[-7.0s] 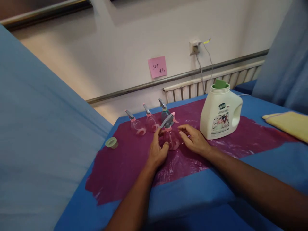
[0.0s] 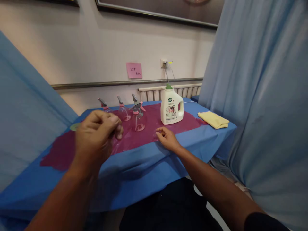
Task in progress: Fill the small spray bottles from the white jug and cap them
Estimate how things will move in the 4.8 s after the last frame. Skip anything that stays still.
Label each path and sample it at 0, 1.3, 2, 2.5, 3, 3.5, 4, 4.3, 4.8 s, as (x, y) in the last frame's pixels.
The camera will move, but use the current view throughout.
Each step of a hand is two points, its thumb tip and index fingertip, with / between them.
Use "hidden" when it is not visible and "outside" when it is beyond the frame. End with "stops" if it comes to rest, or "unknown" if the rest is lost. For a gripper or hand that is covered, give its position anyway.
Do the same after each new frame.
clear pink spray bottle: (139, 123) (135, 121) (134, 120) (134, 120) (134, 120) (139, 124) stops
grey and pink spray head with tube: (138, 108) (138, 108) (138, 108) (138, 108) (138, 108) (138, 111) (139, 112) (136, 112) (137, 115)
left hand: (119, 118)/(107, 129) (139, 126)/(135, 118) (125, 115)/(126, 130) (125, 114)/(127, 131) (128, 116)/(128, 125) (144, 126)/(135, 120) (146, 128)/(136, 123) (146, 128)/(136, 123) (145, 127)/(139, 121)
right hand: (156, 134)/(156, 132) (139, 121)/(139, 119) (140, 111)/(145, 125) (139, 112)/(144, 126) (146, 109)/(148, 123) (135, 118)/(140, 116) (135, 117)/(139, 117) (135, 117)/(139, 113) (135, 117)/(140, 106)

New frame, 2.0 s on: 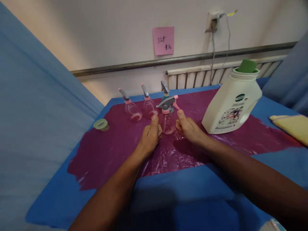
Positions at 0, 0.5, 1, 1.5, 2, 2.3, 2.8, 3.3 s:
clear pink spray bottle: (167, 123) (167, 123) (167, 123) (172, 125) (172, 126) (172, 127) stops
grey and pink spray head with tube: (167, 103) (167, 103) (167, 103) (172, 106) (173, 107) (170, 108) (170, 113) (173, 115)
left hand: (156, 116)/(157, 137) (156, 116)/(158, 139) (160, 116)/(158, 127) (178, 129)/(166, 117) (182, 132)/(167, 122) (182, 132)/(168, 122) (182, 132)/(171, 120) (181, 133)/(170, 122)
right hand: (179, 111)/(183, 131) (180, 114)/(184, 135) (190, 108)/(188, 128) (170, 120)/(175, 114) (169, 118)/(174, 117) (169, 118)/(175, 111) (169, 118)/(176, 100) (169, 121)/(175, 102)

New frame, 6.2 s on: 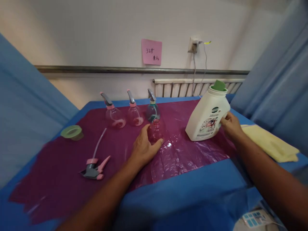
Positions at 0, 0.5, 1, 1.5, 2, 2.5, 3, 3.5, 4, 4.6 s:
clear pink spray bottle: (156, 132) (158, 134) (159, 134) (161, 135) (162, 135) stops
white jug with green spout: (209, 116) (213, 115) (210, 116) (207, 118) (210, 116) (213, 114) (214, 113) (215, 112) stops
left hand: (160, 140)/(149, 125) (163, 142)/(153, 126) (162, 142)/(154, 126) (163, 144)/(156, 125) (165, 145)/(157, 126) (165, 145)/(158, 126) stops

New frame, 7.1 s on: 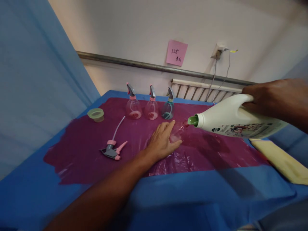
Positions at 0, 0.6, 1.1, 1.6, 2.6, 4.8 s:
grey and pink spray head with tube: (111, 151) (111, 151) (111, 151) (111, 151) (111, 151) (167, 80)
left hand: (180, 141)/(176, 121) (180, 141)/(176, 121) (180, 141)/(176, 121) (179, 141)/(175, 121) (176, 139)/(169, 123) (178, 143)/(171, 126)
right hand: (245, 104)/(253, 103) (243, 106)/(250, 105) (243, 109)/(249, 108) (244, 107)/(252, 107) (242, 110)/(239, 108) (160, 85)/(161, 70)

